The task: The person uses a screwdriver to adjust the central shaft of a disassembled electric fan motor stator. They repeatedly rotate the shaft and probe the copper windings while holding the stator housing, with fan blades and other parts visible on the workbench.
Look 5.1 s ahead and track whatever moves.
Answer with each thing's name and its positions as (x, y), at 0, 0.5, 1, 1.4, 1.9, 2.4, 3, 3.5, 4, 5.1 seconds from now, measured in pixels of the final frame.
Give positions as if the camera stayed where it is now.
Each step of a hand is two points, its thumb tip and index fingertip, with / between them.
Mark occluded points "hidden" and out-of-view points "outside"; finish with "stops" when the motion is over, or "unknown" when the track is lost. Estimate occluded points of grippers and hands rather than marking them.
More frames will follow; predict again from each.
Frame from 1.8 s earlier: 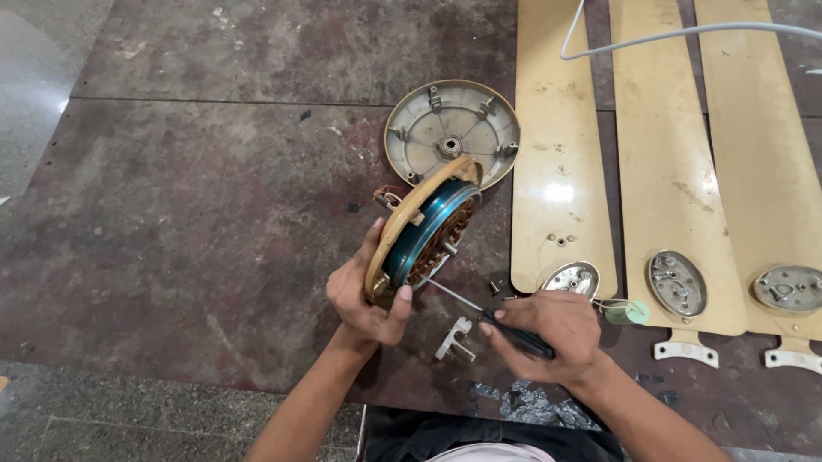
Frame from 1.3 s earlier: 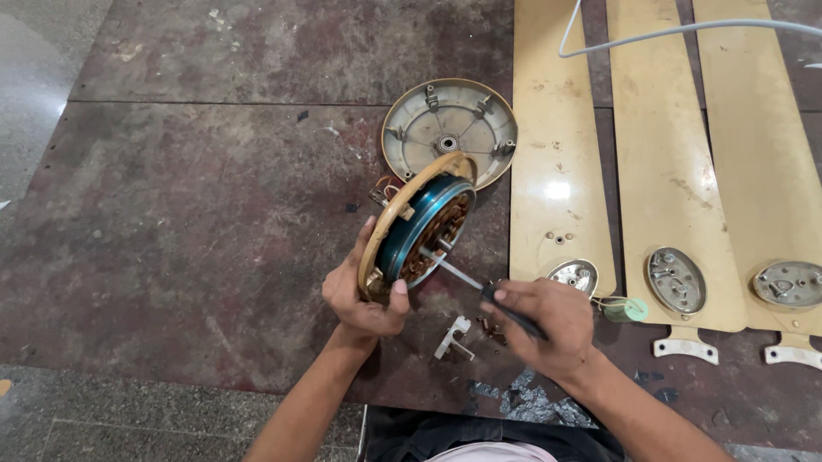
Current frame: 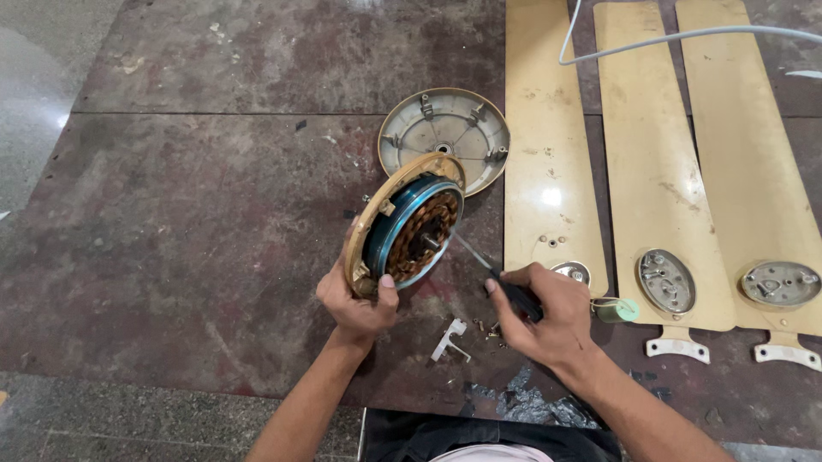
fan motor stator in beige housing: (407, 227) (407, 228) (406, 226) (410, 228) (410, 226) (419, 232) stops
black-handled screwdriver: (497, 276) (477, 292) (471, 287) (476, 275) (483, 274) (489, 270) (472, 285) (490, 265) stops
left hand: (388, 270)/(354, 220) (388, 271)/(354, 221) (385, 267)/(352, 221) (392, 271)/(359, 220) (391, 272)/(358, 221) (403, 275)/(368, 223) (406, 279)/(374, 227) stops
right hand: (493, 285)/(507, 285) (478, 301)/(494, 294) (472, 298)/(482, 291) (481, 288)/(494, 277) (481, 284)/(495, 280) (491, 278)/(504, 276) (474, 293)/(485, 288) (492, 275)/(505, 270) stops

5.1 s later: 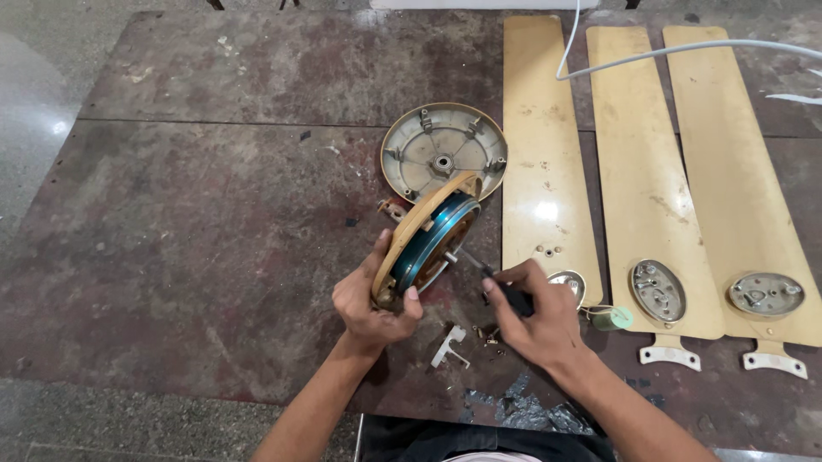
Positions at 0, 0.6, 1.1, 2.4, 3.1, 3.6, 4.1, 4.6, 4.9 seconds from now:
black-handled screwdriver: (492, 275) (484, 280) (496, 269) (479, 287) (479, 279) (479, 287) (483, 286) (477, 293) (496, 276)
right hand: (489, 286)/(502, 281) (482, 290)/(494, 281) (500, 276)/(514, 274) (481, 298)/(492, 289) (483, 293)/(493, 280) (482, 299)/(493, 290) (487, 300)/(496, 294) (480, 305)/(490, 299) (499, 287)/(510, 282)

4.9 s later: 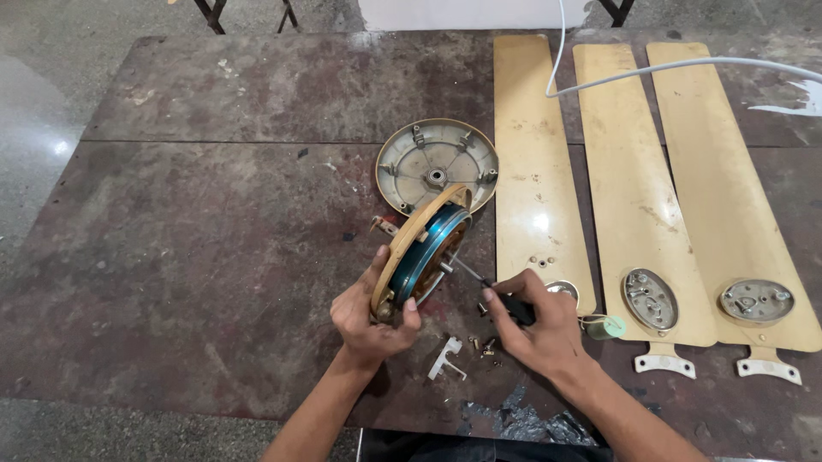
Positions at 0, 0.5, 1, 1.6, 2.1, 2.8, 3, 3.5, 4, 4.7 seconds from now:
fan motor stator in beige housing: (421, 253) (420, 253) (421, 251) (420, 252) (397, 242) (386, 239) (389, 240) (396, 254) stops
black-handled screwdriver: (489, 285) (494, 287) (481, 302) (482, 308) (480, 304) (465, 297) (465, 294) (469, 289) (473, 294) (471, 286)
left hand: (409, 295)/(382, 253) (407, 294)/(379, 254) (408, 294)/(380, 253) (406, 293)/(378, 251) (375, 278)/(354, 245) (363, 274)/(344, 244) (357, 280)/(341, 238) (336, 270)/(352, 252) (349, 278)/(350, 254) (352, 279)/(351, 253)
right hand: (492, 296)/(503, 291) (496, 296)/(509, 295) (486, 311)/(497, 309) (491, 315)/(504, 315) (486, 315)/(496, 309) (474, 320)/(471, 306) (472, 317)/(470, 301) (474, 313)/(472, 297) (477, 313)/(476, 303) (483, 308)/(478, 292)

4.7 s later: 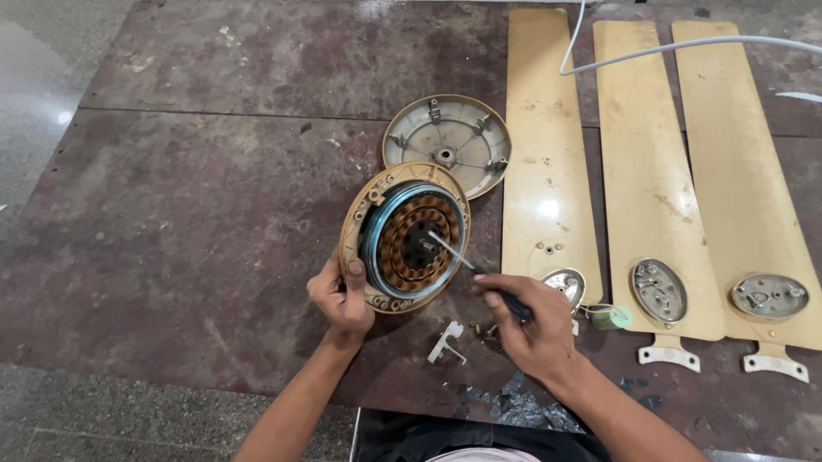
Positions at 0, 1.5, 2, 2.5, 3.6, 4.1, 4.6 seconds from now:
black-handled screwdriver: (478, 272) (480, 277) (478, 275) (468, 281) (468, 273) (474, 288) (465, 286)
right hand: (489, 295)/(485, 278) (491, 292)/(484, 282) (492, 290)/(483, 279) (481, 304)/(471, 287) (476, 298)/(467, 279) (486, 305)/(478, 296) (473, 309)/(465, 292)

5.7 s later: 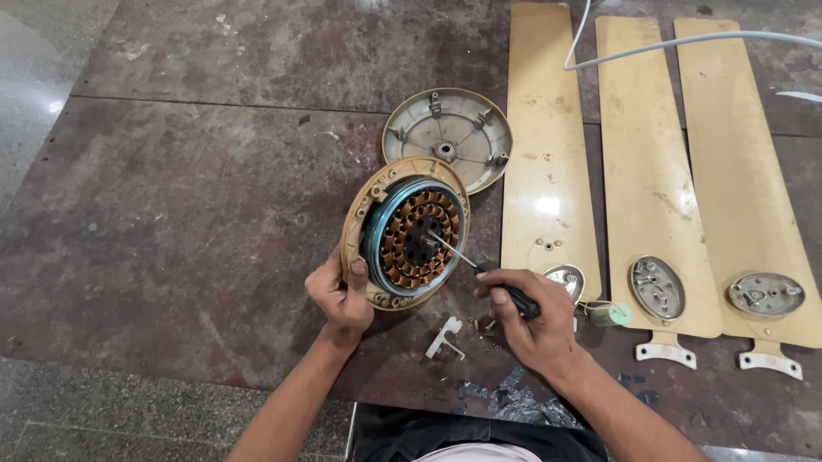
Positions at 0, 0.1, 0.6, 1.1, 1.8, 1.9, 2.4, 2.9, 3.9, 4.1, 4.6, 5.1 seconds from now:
fan motor stator in beige housing: (407, 234) (407, 234) (409, 234) (417, 239) (448, 256) (443, 253) (438, 253) (433, 252) (433, 237) (434, 238) (420, 234) (422, 238)
black-handled screwdriver: (482, 269) (484, 271) (489, 268) (506, 287) (543, 282) (554, 279) (519, 260) (516, 252) (478, 282) (483, 283) (493, 289) (529, 271)
oval metal blade cover: (561, 285) (561, 285) (561, 285) (561, 285) (575, 301) (577, 302) (583, 309) (589, 312) stops
green capacitor with wires: (610, 314) (610, 314) (610, 314) (610, 314) (610, 314) (610, 314) (626, 329) stops
left hand: (361, 259)/(357, 228) (363, 261)/(356, 228) (365, 262)/(362, 236) (380, 277)/(372, 251) (384, 265)/(396, 240) (383, 263)/(392, 234) (404, 290)/(388, 232) (413, 276)/(387, 233) (386, 273)/(383, 232) (387, 276)/(385, 234) (375, 264)/(368, 230) (347, 230)/(361, 213)
right hand: (491, 288)/(484, 276) (496, 283)/(489, 274) (505, 275)/(497, 271) (537, 303)/(520, 288) (532, 277)/(525, 269) (541, 253)/(528, 250) (467, 269)/(486, 204) (471, 262)/(486, 201) (455, 268)/(475, 270) (456, 266)/(475, 278) (458, 277)/(478, 249) (494, 248)/(518, 218)

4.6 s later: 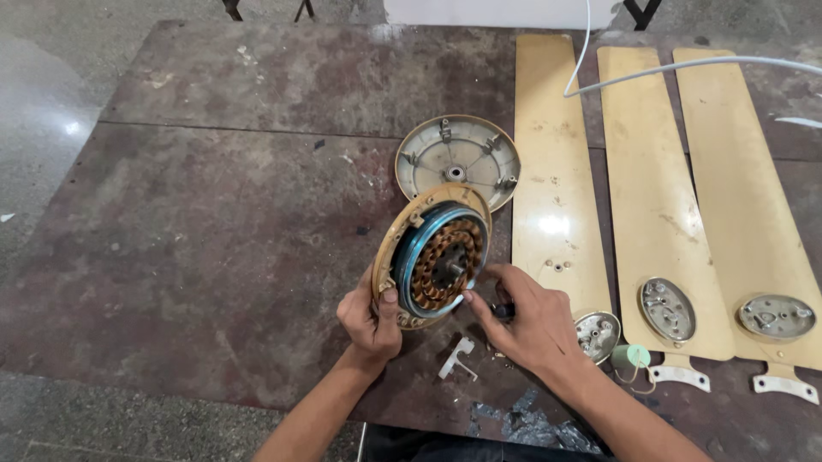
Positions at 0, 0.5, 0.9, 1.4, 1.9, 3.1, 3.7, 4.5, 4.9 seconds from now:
fan motor stator in beige housing: (433, 257) (434, 260) (449, 275) (481, 221) (483, 239) stops
black-handled screwdriver: (503, 311) (538, 293) (540, 277) (572, 269) (567, 275) (552, 281) (554, 277) (553, 275) (555, 270)
left hand: (390, 285)/(383, 252) (361, 252)/(375, 236) (368, 244)/(397, 244) (404, 203)/(427, 199) (416, 232)/(436, 212) (422, 243)/(444, 223) (425, 243)/(441, 224) (433, 251)/(440, 226) (435, 251)/(441, 226)
right hand: (470, 298)/(488, 271) (504, 270)/(526, 242) (538, 263)/(510, 249) (546, 258)/(545, 228) (544, 263)/(553, 223) (524, 278)/(539, 243) (525, 274)/(534, 242) stops

